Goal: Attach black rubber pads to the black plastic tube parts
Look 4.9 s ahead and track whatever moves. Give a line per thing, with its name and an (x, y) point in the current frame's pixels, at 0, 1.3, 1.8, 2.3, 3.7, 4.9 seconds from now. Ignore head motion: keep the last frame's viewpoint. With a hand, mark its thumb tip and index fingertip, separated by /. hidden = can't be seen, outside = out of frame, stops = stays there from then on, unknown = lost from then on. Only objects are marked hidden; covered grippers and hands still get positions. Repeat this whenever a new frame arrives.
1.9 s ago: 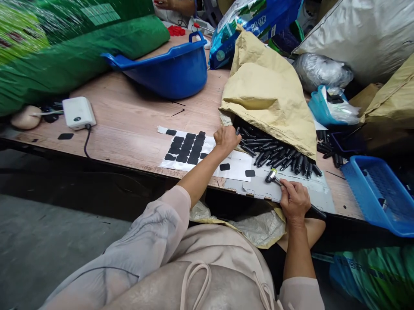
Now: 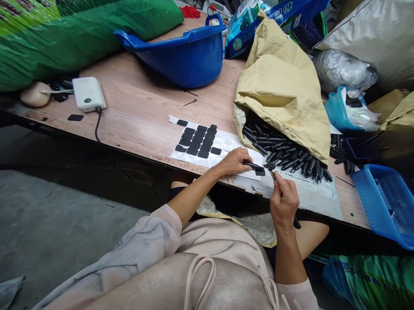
small hammer with black handle: (281, 191) (296, 191) (295, 191) (296, 191) (278, 192) (295, 192)
black plastic tube: hidden hidden (273, 158) (254, 167) (254, 169) (238, 204)
left hand: (250, 168)/(251, 165) (270, 176)/(266, 173) (271, 161)/(270, 157) (250, 172)/(250, 167) (251, 172)/(253, 168) (234, 207)/(235, 206)
right hand: (277, 183)/(273, 172) (288, 185)/(285, 179) (287, 185)/(285, 179) (288, 185)/(286, 179) (273, 184)/(268, 172) (287, 186)/(284, 180)

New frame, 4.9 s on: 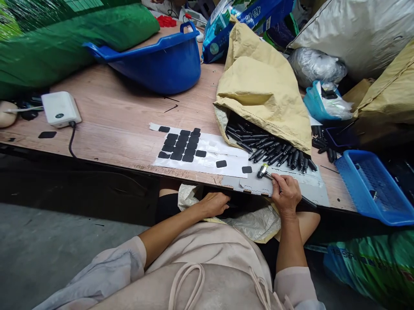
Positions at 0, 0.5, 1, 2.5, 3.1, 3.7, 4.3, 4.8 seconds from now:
small hammer with black handle: (283, 185) (283, 185) (283, 185) (264, 182) (263, 181) (282, 185) (285, 183) (286, 183)
black plastic tube: hidden hidden (250, 141) (237, 164) (237, 163) (237, 164) hidden hidden
left hand: (227, 208)/(229, 207) (237, 216)/(240, 213) (244, 149)/(246, 146) (238, 166)/(240, 164) (237, 166)/(240, 164) (238, 168)/(238, 163) (228, 211)/(232, 208) (247, 201)/(248, 203)
right hand: (275, 180)/(272, 174) (275, 180)/(272, 174) (275, 180)/(273, 174) (259, 177)/(254, 166) (259, 176)/(253, 166) (274, 180)/(270, 174) (276, 176)/(272, 172) (276, 176)/(272, 172)

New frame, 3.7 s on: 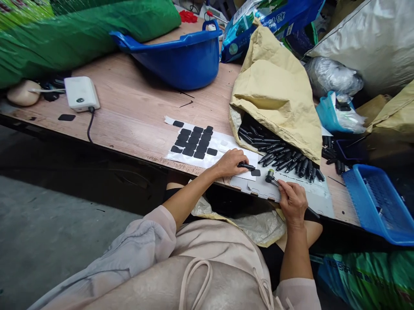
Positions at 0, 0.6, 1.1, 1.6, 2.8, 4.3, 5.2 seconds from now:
small hammer with black handle: (289, 192) (292, 190) (292, 190) (292, 191) (275, 185) (291, 190) (291, 190)
black plastic tube: hidden hidden hidden (265, 157) (247, 166) (247, 167) hidden
left hand: (246, 170)/(246, 165) (231, 211)/(235, 209) (253, 204)/(253, 206) (262, 161)/(262, 158) (247, 169)/(248, 166) (247, 170)/(247, 167) (253, 206)/(251, 208)
right hand: (281, 186)/(278, 180) (283, 182)/(279, 178) (283, 183)/(279, 178) (283, 182)/(279, 178) (268, 178)/(263, 168) (281, 184)/(278, 179) (281, 184)/(278, 179)

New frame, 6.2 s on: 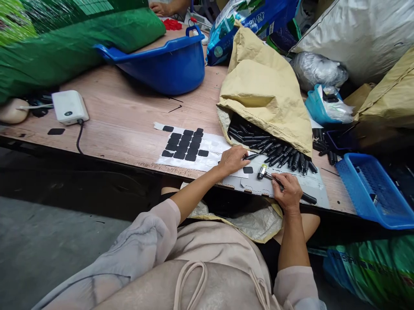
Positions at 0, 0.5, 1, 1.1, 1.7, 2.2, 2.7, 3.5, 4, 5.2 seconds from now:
small hammer with black handle: (285, 184) (283, 185) (266, 179) (267, 180) (284, 186) (286, 183) (286, 183) (287, 182) (287, 184) (267, 183)
black plastic tube: (250, 157) (245, 163) (242, 161) (242, 162) (245, 163) (247, 162) (223, 200) hidden hidden hidden
black plastic tube: hidden hidden hidden hidden hidden hidden hidden (240, 131) (244, 162) (242, 164)
left hand: (248, 162)/(247, 158) (242, 166)/(243, 162) (243, 166)/(245, 163) (243, 165)/(245, 162) (242, 166)/(244, 163) (244, 165)/(244, 163) (223, 206)/(226, 202) (234, 139)/(238, 138) (246, 166)/(246, 163) (244, 170)/(242, 166)
right hand: (274, 179)/(272, 174) (274, 179)/(270, 172) (259, 173)/(251, 164) (261, 172)/(253, 163) (276, 177)/(271, 169) (275, 178)/(272, 174) (276, 179)/(273, 174) (276, 178)/(273, 175) (275, 179)/(273, 175) (260, 174)/(252, 167)

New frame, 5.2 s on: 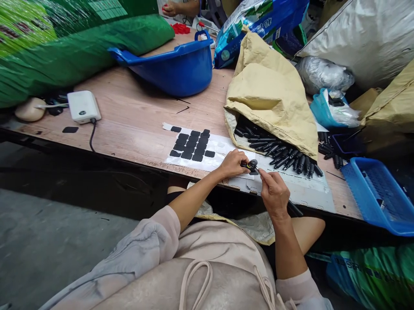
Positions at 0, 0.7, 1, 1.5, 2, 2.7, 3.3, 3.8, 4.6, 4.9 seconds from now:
small hammer with black handle: (273, 185) (289, 188) (288, 185) (288, 186) (289, 186) (288, 186) (280, 182) (273, 182) (288, 186) (288, 185)
black plastic tube: (247, 165) (248, 167) (247, 166) (238, 206) hidden hidden hidden hidden hidden hidden
black plastic tube: hidden hidden hidden hidden hidden (254, 151) (248, 162) (248, 162) (248, 164) (256, 184)
left hand: (249, 171)/(248, 167) (248, 170)/(248, 167) (249, 170)/(247, 166) (238, 210)/(238, 207) (251, 195)/(249, 196) (249, 154)/(250, 151) (246, 165)/(245, 161) (246, 165)/(246, 162) (246, 165)/(246, 162) (253, 185)/(254, 182)
right hand: (266, 176)/(258, 169) (280, 178)/(276, 172) (278, 178)/(275, 174) (277, 178)/(275, 174) (277, 178)/(275, 174) (277, 178)/(275, 174) (274, 176)/(269, 167) (267, 174)/(260, 164) (279, 178)/(274, 173) (277, 178)/(274, 173)

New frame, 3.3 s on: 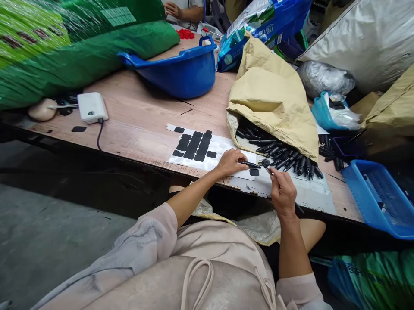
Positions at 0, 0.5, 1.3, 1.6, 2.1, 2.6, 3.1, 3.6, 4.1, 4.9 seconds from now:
small hammer with black handle: (281, 183) (273, 183) (288, 188) (289, 187) (289, 188) (290, 188) (289, 187) (289, 188) (283, 186) (282, 185)
black plastic tube: (249, 164) (249, 164) (249, 165) (256, 185) hidden hidden hidden hidden hidden hidden
black plastic tube: hidden hidden hidden hidden hidden (238, 132) (243, 136) (249, 169) stops
left hand: (247, 167)/(246, 163) (247, 167)/(247, 163) (247, 166)/(247, 164) (253, 186)/(255, 183) (236, 216)/(240, 210) (239, 135)/(236, 135) (242, 141)/(243, 134) (250, 174)/(251, 167) stops
right hand: (274, 177)/(269, 168) (267, 175)/(260, 165) (279, 180)/(275, 175) (277, 180)/(275, 175) (277, 180)/(275, 174) (277, 180)/(275, 175) (277, 180)/(275, 175) (278, 180)/(275, 175) (274, 178)/(271, 168) (274, 179)/(268, 169)

